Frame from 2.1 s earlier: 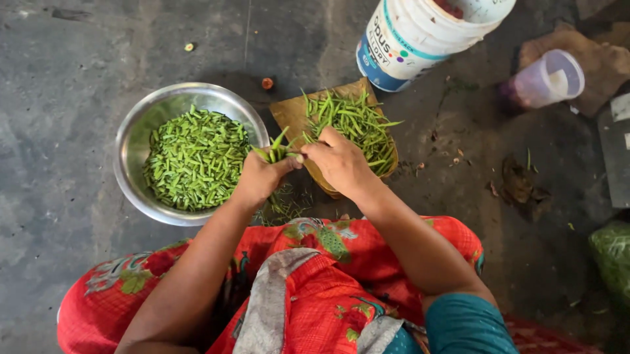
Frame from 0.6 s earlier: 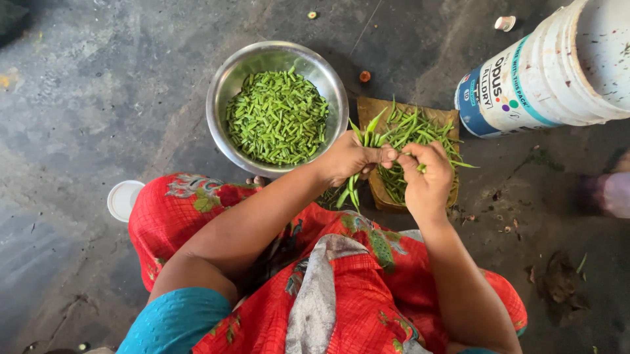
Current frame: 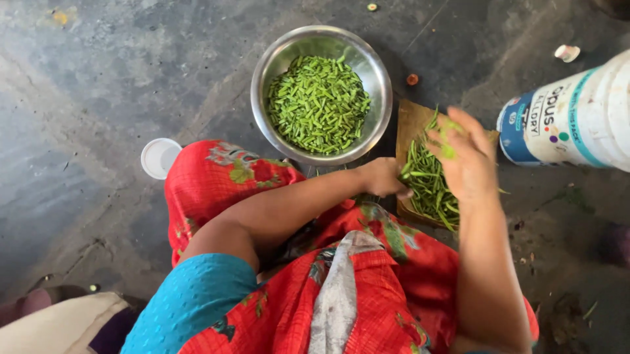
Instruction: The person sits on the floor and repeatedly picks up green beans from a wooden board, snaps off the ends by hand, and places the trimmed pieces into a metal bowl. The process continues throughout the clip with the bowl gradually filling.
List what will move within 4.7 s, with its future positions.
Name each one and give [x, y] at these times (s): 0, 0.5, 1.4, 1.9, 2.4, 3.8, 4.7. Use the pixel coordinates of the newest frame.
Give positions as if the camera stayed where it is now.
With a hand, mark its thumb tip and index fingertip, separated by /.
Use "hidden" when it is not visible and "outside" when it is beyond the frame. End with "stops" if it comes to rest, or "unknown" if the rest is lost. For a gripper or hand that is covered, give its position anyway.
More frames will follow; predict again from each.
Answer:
bunch of green beans: [402, 177] [401, 158] [425, 150] [422, 160] [423, 164] [409, 130] [422, 150]
left hand: [410, 196]/[400, 193] [413, 177]/[400, 178] [441, 165]/[443, 162] [438, 181]/[448, 171] [425, 172]/[432, 163] [437, 141]/[433, 144] [448, 163]/[450, 164]
right hand: [452, 139]/[456, 120] [416, 156]/[417, 148] [453, 171]/[459, 169] [504, 173]/[508, 163] [452, 170]/[451, 165] [432, 177]/[444, 164] [466, 163]/[465, 162]

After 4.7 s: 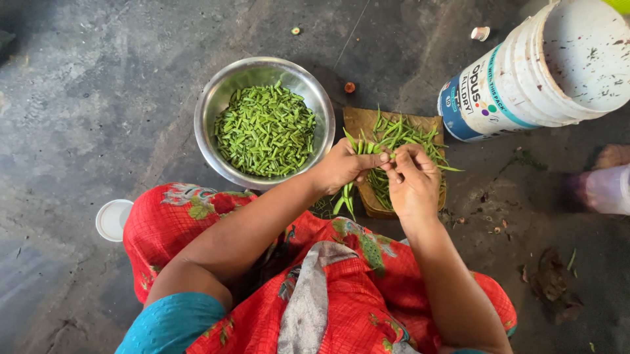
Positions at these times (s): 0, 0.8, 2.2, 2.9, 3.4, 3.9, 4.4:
left hand: [385, 157]/[388, 158] [378, 155]/[378, 159] [378, 155]/[382, 146] [379, 166]/[384, 157] [377, 153]/[380, 155] [379, 153]/[381, 150] [373, 155]/[373, 150]
right hand: [401, 153]/[400, 152] [386, 158]/[391, 158] [387, 164]/[391, 162] [412, 158]/[410, 149] [408, 150]/[412, 144] [409, 146]/[412, 146] [375, 163]/[381, 161]

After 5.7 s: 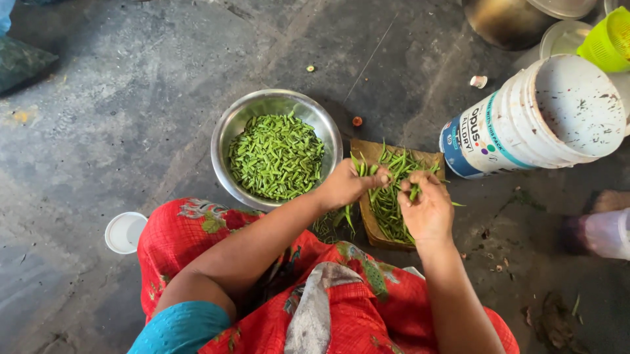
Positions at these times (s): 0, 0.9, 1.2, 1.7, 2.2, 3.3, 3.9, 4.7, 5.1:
bunch of green beans: [361, 170] [373, 169] [361, 170] [370, 166] [369, 171] [371, 188] [366, 196] [356, 187] [366, 191]
left hand: [384, 182]/[388, 177] [385, 183]/[385, 175] [385, 182]/[381, 177] [387, 175]/[378, 169] [380, 176]/[370, 174] [390, 194]/[388, 198] [380, 204]/[381, 198] [381, 198]/[381, 194] [381, 200]/[381, 192]
right hand: [418, 181]/[415, 178] [406, 177]/[406, 174] [407, 179]/[406, 173] [394, 167]/[395, 163] [351, 158]/[354, 142] [390, 203]/[394, 201] [395, 204]/[398, 197] [410, 193]/[410, 187] [394, 199]/[393, 193]

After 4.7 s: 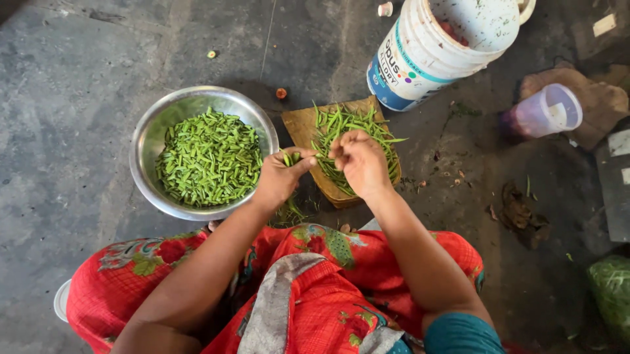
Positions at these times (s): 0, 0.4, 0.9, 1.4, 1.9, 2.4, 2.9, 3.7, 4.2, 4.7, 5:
bunch of green beans: [290, 160] [301, 160] [296, 155] [296, 149] [301, 152] [308, 156] [296, 152] [302, 149] [316, 165] [300, 152] [300, 149]
left hand: [318, 162]/[318, 158] [318, 164]/[316, 156] [318, 154]/[320, 154] [319, 153]/[309, 149] [317, 152]/[317, 151] [323, 154]/[321, 149] [319, 147]/[320, 152] [317, 152]/[318, 143] [327, 170]/[321, 157] [323, 155]/[318, 149] [316, 152]/[312, 149]
right hand: [341, 147]/[340, 141] [330, 157]/[328, 153] [326, 154]/[328, 149] [331, 152]/[328, 147] [326, 154]/[324, 147] [353, 137]/[353, 134] [328, 149]/[329, 146] [337, 141]/[331, 143] [324, 153]/[323, 150] [333, 151]/[336, 144] [322, 157]/[325, 149]

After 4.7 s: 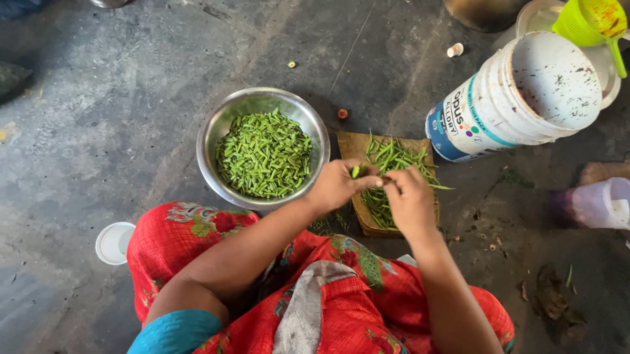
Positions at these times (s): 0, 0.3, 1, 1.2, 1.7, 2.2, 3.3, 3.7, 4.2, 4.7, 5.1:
bunch of green beans: [355, 172] [355, 170] [354, 179] [353, 176] [350, 173] [350, 166] [365, 172] [377, 186] [335, 174] [321, 157] [338, 160]
left hand: [377, 181]/[373, 175] [370, 176]/[365, 173] [368, 186]/[375, 177] [376, 179]/[378, 176] [374, 178]/[375, 177] [375, 180]/[373, 175] [374, 179]/[370, 178] [376, 192]/[373, 182] [335, 133]/[345, 151] [314, 115]/[321, 128] [360, 153]/[365, 156]
right hand: [386, 180]/[392, 175] [375, 182]/[380, 176] [420, 164]/[418, 166] [397, 169]/[397, 166] [381, 178]/[385, 172] [385, 177]/[383, 172] [387, 168]/[388, 165] [394, 169]/[386, 171] [347, 115]/[352, 96] [347, 187]/[350, 180] [372, 185]/[375, 181]

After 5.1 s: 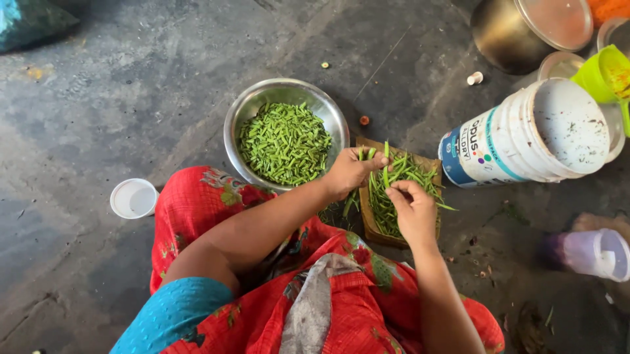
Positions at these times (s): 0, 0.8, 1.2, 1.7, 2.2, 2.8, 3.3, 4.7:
bunch of green beans: [363, 159] [380, 168] [381, 159] [380, 166] [381, 162] [379, 165] [372, 169] [370, 176]
left hand: [386, 157]/[389, 161] [396, 183]/[393, 177] [397, 178]/[393, 172] [394, 184]/[390, 183] [401, 168]/[399, 173] [392, 182]/[388, 181] [389, 185]/[378, 186] [382, 183]/[385, 183]
right hand: [391, 188]/[394, 185] [402, 183]/[402, 175] [408, 179]/[408, 171] [403, 184]/[403, 173] [418, 170]/[419, 167] [403, 182]/[404, 169] [394, 190]/[397, 180] [391, 190]/[394, 180]

